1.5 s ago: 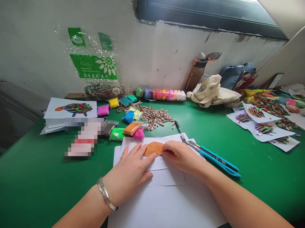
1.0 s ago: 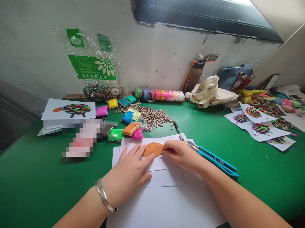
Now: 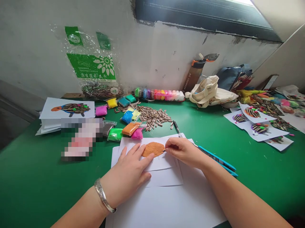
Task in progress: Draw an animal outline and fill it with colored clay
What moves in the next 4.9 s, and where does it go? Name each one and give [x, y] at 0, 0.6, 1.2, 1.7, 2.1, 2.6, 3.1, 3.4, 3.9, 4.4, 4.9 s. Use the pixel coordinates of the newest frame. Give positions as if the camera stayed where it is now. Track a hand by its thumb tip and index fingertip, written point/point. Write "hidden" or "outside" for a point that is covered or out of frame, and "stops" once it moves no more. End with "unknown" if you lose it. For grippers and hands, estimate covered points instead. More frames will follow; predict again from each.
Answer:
sunflower seed: [164, 151] [167, 164] [167, 159] [165, 161] [164, 164] [167, 154] [162, 153] [159, 156] [157, 159] [152, 161] [147, 160]
left hand: [147, 171]/[156, 158] [147, 172]/[155, 157] [147, 171]/[156, 157] [147, 172]/[156, 157] [146, 172]/[155, 158] [147, 174]/[157, 157] [148, 176]/[155, 159] [149, 175]/[155, 156] [146, 171]/[153, 159] [142, 164]/[143, 164] [141, 167]/[145, 163]
right hand: [168, 150]/[167, 153] [172, 163]/[167, 166] [172, 161]/[165, 161] [171, 161]/[166, 162] [170, 161]/[164, 167] [171, 153]/[167, 154] [167, 152]/[165, 157] [164, 154]/[162, 159] [160, 156]/[157, 161] [158, 159]/[153, 163] [153, 156]/[149, 160]

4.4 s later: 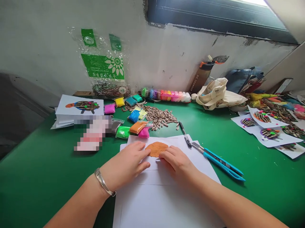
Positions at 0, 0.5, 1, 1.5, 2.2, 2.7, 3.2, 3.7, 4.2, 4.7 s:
right hand: [164, 158]/[159, 161] [159, 155]/[155, 158] [157, 156]/[153, 159] [157, 156]/[154, 160] [160, 153]/[158, 157] [160, 156]/[157, 160] [160, 156]/[157, 160] [161, 155]/[158, 160] [160, 156]/[156, 160] [159, 157]/[153, 159]

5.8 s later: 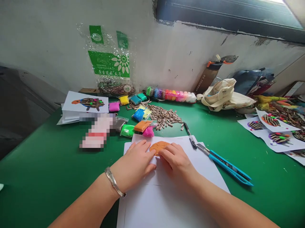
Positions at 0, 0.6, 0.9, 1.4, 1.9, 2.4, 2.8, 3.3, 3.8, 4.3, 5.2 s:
right hand: [164, 157]/[158, 157] [165, 156]/[161, 159] [166, 156]/[162, 160] [168, 154]/[164, 159] [168, 155]/[164, 160] [170, 152]/[166, 157] [170, 151]/[167, 156] [170, 151]/[166, 156] [170, 150]/[167, 155] [170, 150]/[167, 154] [162, 154]/[157, 157]

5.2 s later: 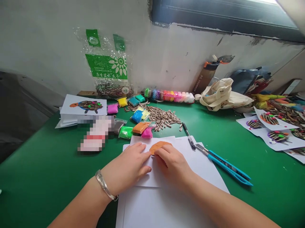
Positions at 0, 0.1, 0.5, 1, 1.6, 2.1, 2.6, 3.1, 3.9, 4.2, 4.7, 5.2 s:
sunflower seed: [158, 154] [158, 154] [156, 154] hidden hidden hidden hidden hidden [170, 143] stops
flat orange clay piece: [159, 148] [159, 147] [158, 149] [159, 148] [159, 149] [159, 149] [159, 149] [159, 149] [161, 151] [162, 151] stops
right hand: [160, 155]/[156, 159] [160, 155]/[156, 159] [162, 154]/[157, 158] [161, 156]/[156, 160] [160, 158]/[155, 160] [161, 158]/[157, 161] [161, 157]/[155, 160] [161, 158]/[154, 159] [174, 144]/[171, 146] [174, 145]/[171, 149] [175, 143]/[172, 147] [175, 144]/[174, 151]

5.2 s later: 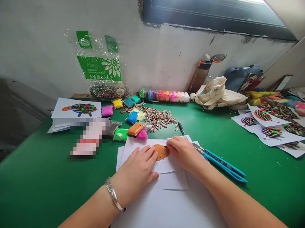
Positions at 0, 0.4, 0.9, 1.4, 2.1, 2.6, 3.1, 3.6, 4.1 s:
sunflower seed: [166, 145] [166, 145] [166, 147] [164, 146] [161, 145] [160, 144] [157, 143] [156, 145] [162, 136]
right hand: [171, 145]/[170, 152] [172, 144]/[171, 151] [172, 145]/[171, 152] [168, 143]/[166, 147] [166, 144]/[163, 148] [164, 143]/[161, 146] [161, 142]/[158, 146] [160, 141]/[157, 147] [165, 133]/[161, 134]

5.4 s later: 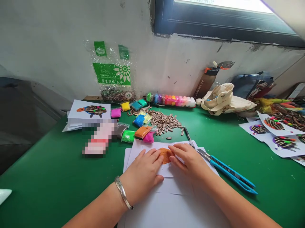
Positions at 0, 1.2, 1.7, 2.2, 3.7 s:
flat orange clay piece: [165, 155] [158, 157] [155, 158] [156, 158] hidden
left hand: [161, 176]/[167, 161] [156, 168]/[158, 160] [152, 169]/[155, 159] [152, 175]/[155, 154] [152, 174]/[155, 158]
right hand: [172, 157]/[167, 152] [160, 161]/[158, 153] [158, 163]/[156, 154] [159, 163]/[156, 154] [154, 174]/[150, 158]

